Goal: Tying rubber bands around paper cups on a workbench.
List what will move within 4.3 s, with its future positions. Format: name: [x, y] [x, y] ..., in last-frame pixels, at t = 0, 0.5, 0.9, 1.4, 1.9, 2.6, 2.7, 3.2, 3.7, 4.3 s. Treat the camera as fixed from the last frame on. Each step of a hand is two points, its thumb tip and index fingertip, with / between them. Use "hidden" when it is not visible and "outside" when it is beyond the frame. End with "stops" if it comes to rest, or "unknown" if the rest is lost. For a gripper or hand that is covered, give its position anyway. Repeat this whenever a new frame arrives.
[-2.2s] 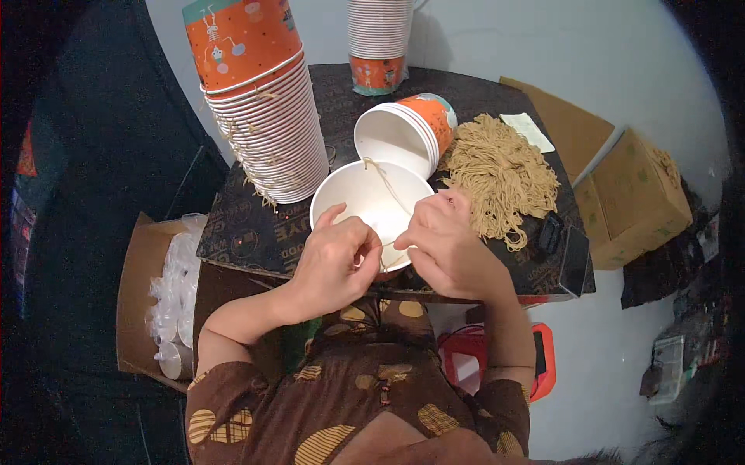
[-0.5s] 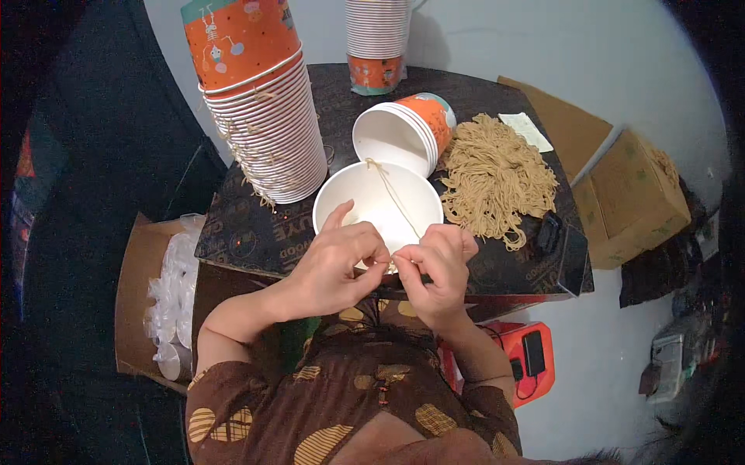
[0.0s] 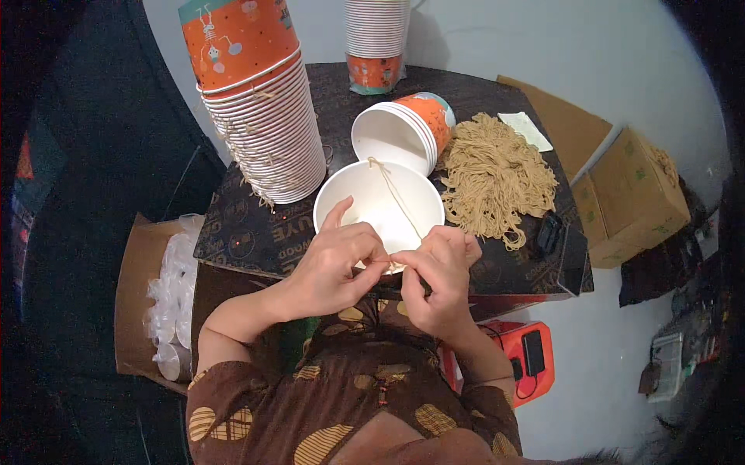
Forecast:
left hand: [381, 266]/[374, 266] [383, 262]/[377, 264] [378, 262]/[381, 258] [377, 268]/[382, 259] [377, 269]/[378, 264] [381, 274]/[375, 271] [380, 272]/[374, 272] [372, 271]/[366, 267] [373, 275]/[374, 266] [370, 277]/[367, 271]

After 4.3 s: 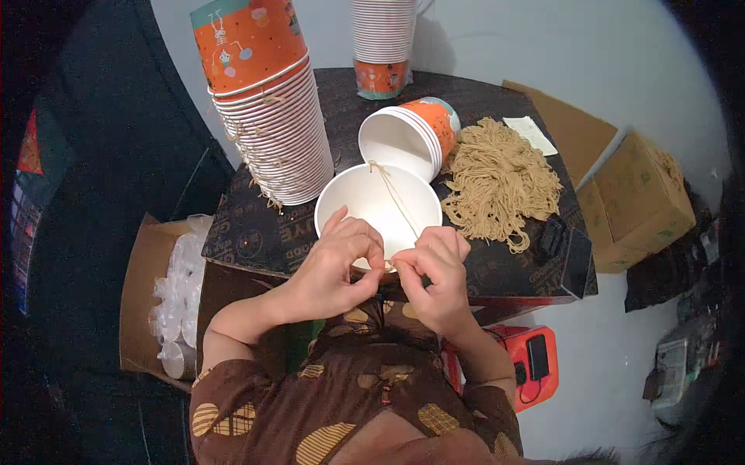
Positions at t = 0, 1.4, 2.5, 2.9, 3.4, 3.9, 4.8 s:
orange paper cup with white inside: [378, 217] [370, 248] outside [241, 7] [248, 30] stops
tan twine handle: [398, 207] [414, 239] hidden hidden hidden hidden hidden
short stack of nested orange paper cups: [410, 137] [410, 137] [410, 137] [410, 137] [410, 137] [410, 137] [405, 163]
left hand: [375, 276]/[372, 270] [311, 217]/[303, 226] outside [300, 26]/[299, 23] [343, 132]/[330, 131] [373, 203]/[362, 193] [374, 134]/[381, 126]
right hand: [401, 264]/[400, 263] [441, 283]/[437, 268] [489, 255]/[486, 250] [510, 277]/[512, 267] [562, 258]/[590, 260] [563, 257]/[598, 257] [456, 239]/[478, 203]

